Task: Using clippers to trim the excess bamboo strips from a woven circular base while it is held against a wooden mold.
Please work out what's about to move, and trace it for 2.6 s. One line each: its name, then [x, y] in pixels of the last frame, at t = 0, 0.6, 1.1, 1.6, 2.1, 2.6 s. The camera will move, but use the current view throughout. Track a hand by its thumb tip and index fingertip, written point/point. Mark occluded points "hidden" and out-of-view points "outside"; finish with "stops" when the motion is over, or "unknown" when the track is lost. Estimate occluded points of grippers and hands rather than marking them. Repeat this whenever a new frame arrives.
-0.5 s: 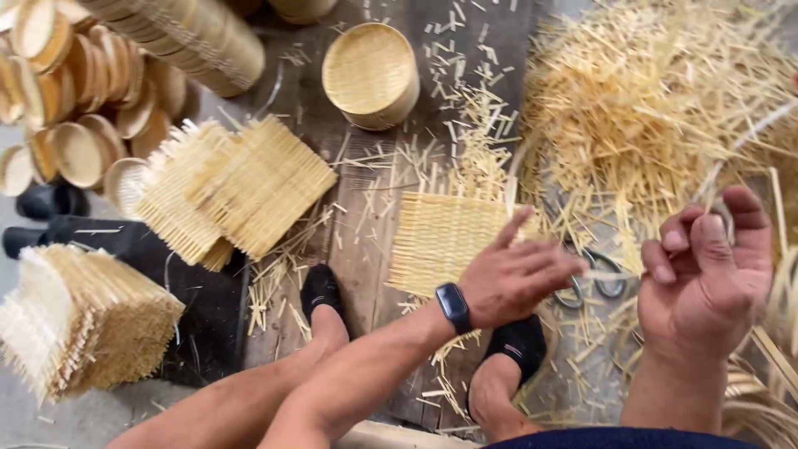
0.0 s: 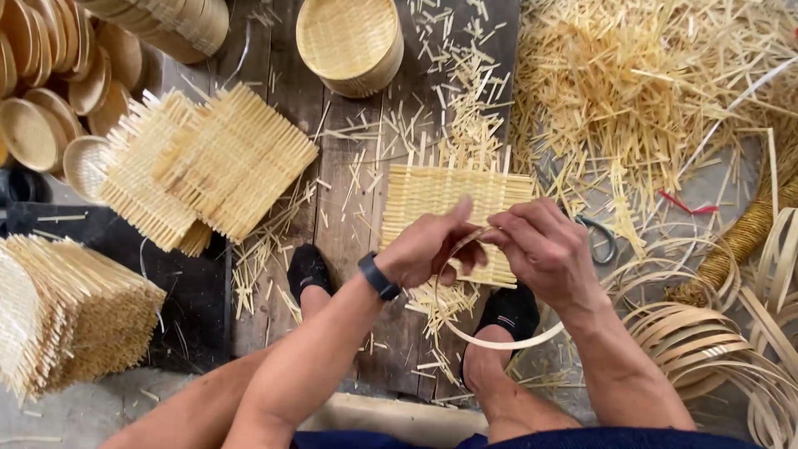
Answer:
thin bamboo hoop: [501, 286] [475, 259] [480, 234] [475, 223] [462, 230] [465, 231]
left hand: [468, 201]/[480, 234] [453, 196]/[458, 230] [436, 174]/[426, 196] [415, 175]/[428, 178] [415, 216]/[415, 201] [419, 222]/[414, 215]
right hand: [490, 230]/[497, 218] [507, 209]/[510, 199] [551, 203]/[536, 231] [538, 221]/[533, 213] [513, 232]/[519, 228] [515, 230]/[522, 230]

